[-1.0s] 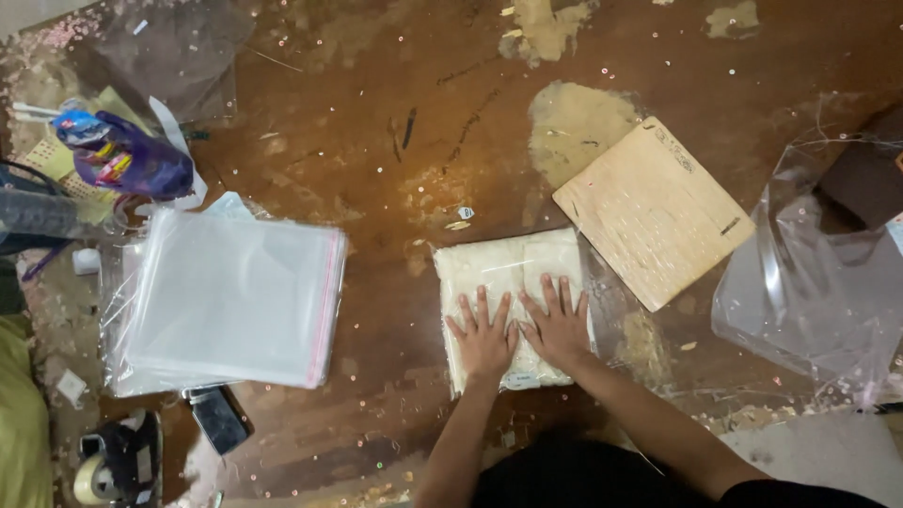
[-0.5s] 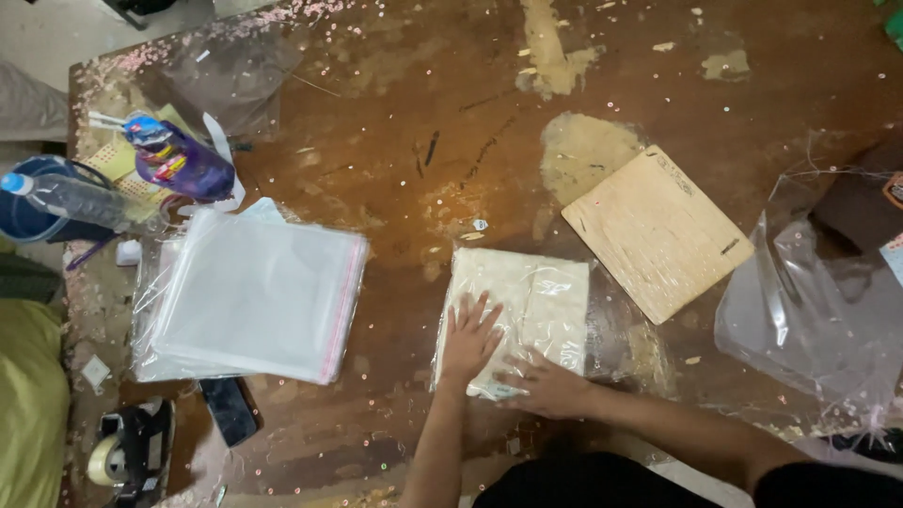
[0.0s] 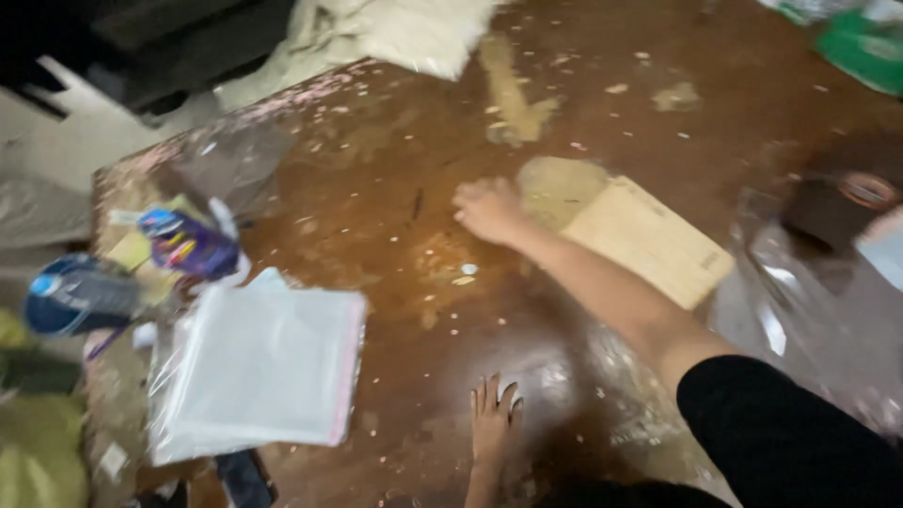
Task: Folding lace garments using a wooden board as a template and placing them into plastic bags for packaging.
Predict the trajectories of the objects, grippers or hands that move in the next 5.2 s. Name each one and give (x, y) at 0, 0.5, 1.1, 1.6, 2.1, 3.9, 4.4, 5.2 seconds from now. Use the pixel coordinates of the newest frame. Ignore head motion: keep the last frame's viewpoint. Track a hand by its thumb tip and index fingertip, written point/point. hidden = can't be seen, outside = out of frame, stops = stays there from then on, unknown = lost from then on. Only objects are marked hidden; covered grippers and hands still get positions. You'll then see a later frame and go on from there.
cream lace blouse: hidden outside outside outside outside (567, 435) (547, 353) (522, 253)
left hand: (519, 403)/(514, 387) (561, 427)/(553, 398) outside outside outside outside unknown
right hand: (463, 220)/(464, 214) outside/(675, 496) outside outside outside outside unknown

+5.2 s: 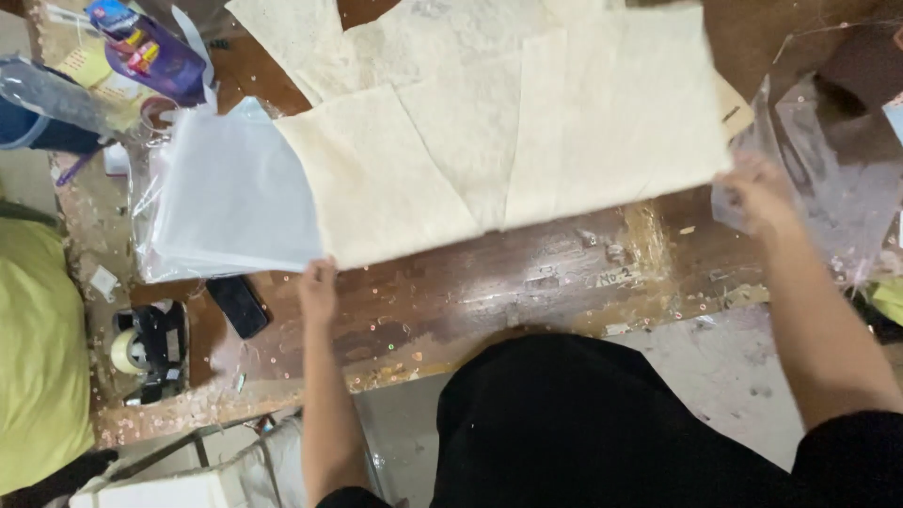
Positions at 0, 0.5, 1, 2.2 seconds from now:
cream lace blouse: (487, 120) (490, 147) (484, 162) (485, 157)
left hand: (328, 259)/(331, 272) (346, 285)/(350, 295) (498, 275)/(502, 250) (532, 285)/(534, 262)
right hand: (721, 180)/(736, 158) (697, 197)/(702, 195) (621, 235)/(625, 255) (630, 207)/(634, 199)

